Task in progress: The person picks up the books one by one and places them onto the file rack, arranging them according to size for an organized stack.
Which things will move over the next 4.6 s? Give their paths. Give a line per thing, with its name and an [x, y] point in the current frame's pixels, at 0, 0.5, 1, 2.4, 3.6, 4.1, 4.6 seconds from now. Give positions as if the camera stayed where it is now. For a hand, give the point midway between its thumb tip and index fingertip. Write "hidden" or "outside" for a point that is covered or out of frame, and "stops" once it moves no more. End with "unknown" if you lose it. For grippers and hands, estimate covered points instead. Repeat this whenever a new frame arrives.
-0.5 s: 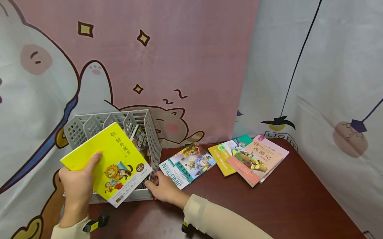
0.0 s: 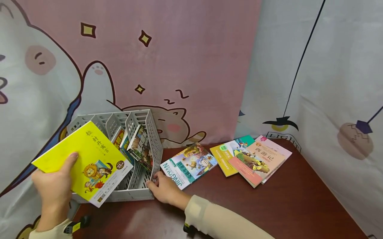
yellow book with lion cover: [85, 164] [71, 161] [71, 155] [105, 147] [107, 149] stops
left hand: [70, 153] [56, 151] [62, 145] [105, 141] [103, 132] [120, 135] [158, 150]
right hand: [150, 181] [151, 182] [151, 181] [150, 181] [154, 183] [161, 189] [172, 183]

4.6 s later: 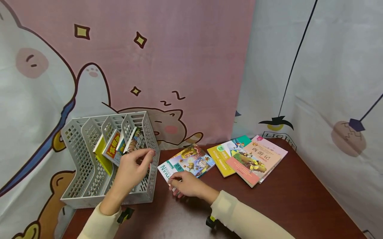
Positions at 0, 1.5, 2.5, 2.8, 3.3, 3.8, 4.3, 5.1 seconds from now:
white and teal JINGDIAN book: [187, 165] [185, 168] [187, 167] [189, 167] [190, 165] [192, 164] [197, 156] [200, 159]
left hand: [156, 152] [175, 177] [177, 175] [177, 175] [178, 174] [176, 171] [177, 157] [178, 153]
right hand: [170, 185] [199, 153] [207, 151] [204, 153] [204, 148] [209, 144] [222, 139] [222, 143]

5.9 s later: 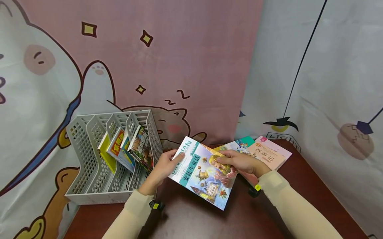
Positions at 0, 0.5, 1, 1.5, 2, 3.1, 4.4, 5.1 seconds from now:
white and teal JINGDIAN book: [205, 173] [201, 161] [192, 157] [187, 159] [174, 159] [123, 165] [64, 170] [53, 169]
left hand: [187, 154] [176, 140] [184, 137] [181, 138] [169, 138] [114, 148] [46, 153] unknown
right hand: [217, 159] [216, 152] [209, 156] [203, 159] [194, 171] [161, 182] [151, 181] [151, 181]

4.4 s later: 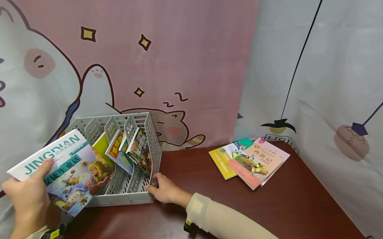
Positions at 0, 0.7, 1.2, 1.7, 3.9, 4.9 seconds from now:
white and teal JINGDIAN book: [63, 173] [52, 171] [43, 170] [41, 173] [82, 159] [74, 156]
right hand: [150, 183] [150, 183] [150, 183] [150, 183] [149, 184] [167, 181]

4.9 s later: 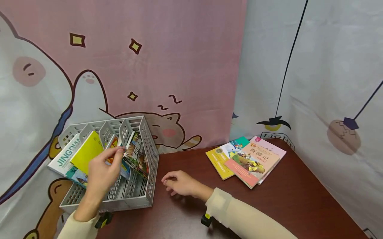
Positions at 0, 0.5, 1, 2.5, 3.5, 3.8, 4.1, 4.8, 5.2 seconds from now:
peach Journey to the West book: [253, 165] [253, 165] [251, 166] [243, 161] [203, 164] [200, 165] [201, 164] [203, 178] [201, 171]
left hand: [124, 149] [193, 170] [238, 177] [226, 166] [188, 161] [187, 162] [184, 162] [201, 172] [199, 166]
right hand: [164, 184] [203, 166] [245, 148] [262, 151] [222, 154] [218, 153] [218, 151] [213, 155] [216, 147]

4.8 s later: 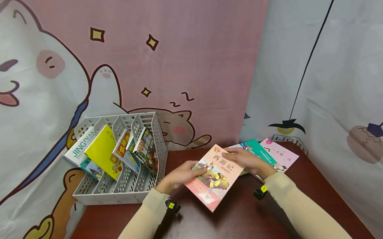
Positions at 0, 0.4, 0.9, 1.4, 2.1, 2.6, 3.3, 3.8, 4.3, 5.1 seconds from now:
peach Journey to the West book: [214, 177] [212, 170] [210, 154] [208, 149] [205, 162] [197, 163] [160, 161] [139, 163] [116, 166] [98, 156]
left hand: [210, 171] [209, 165] [205, 153] [203, 151] [197, 143] [192, 145] [157, 147] [131, 150] [105, 153] [89, 143]
right hand: [223, 154] [226, 147] [221, 150] [218, 153] [217, 162] [212, 170] [186, 182] [162, 185] [157, 186] [157, 186]

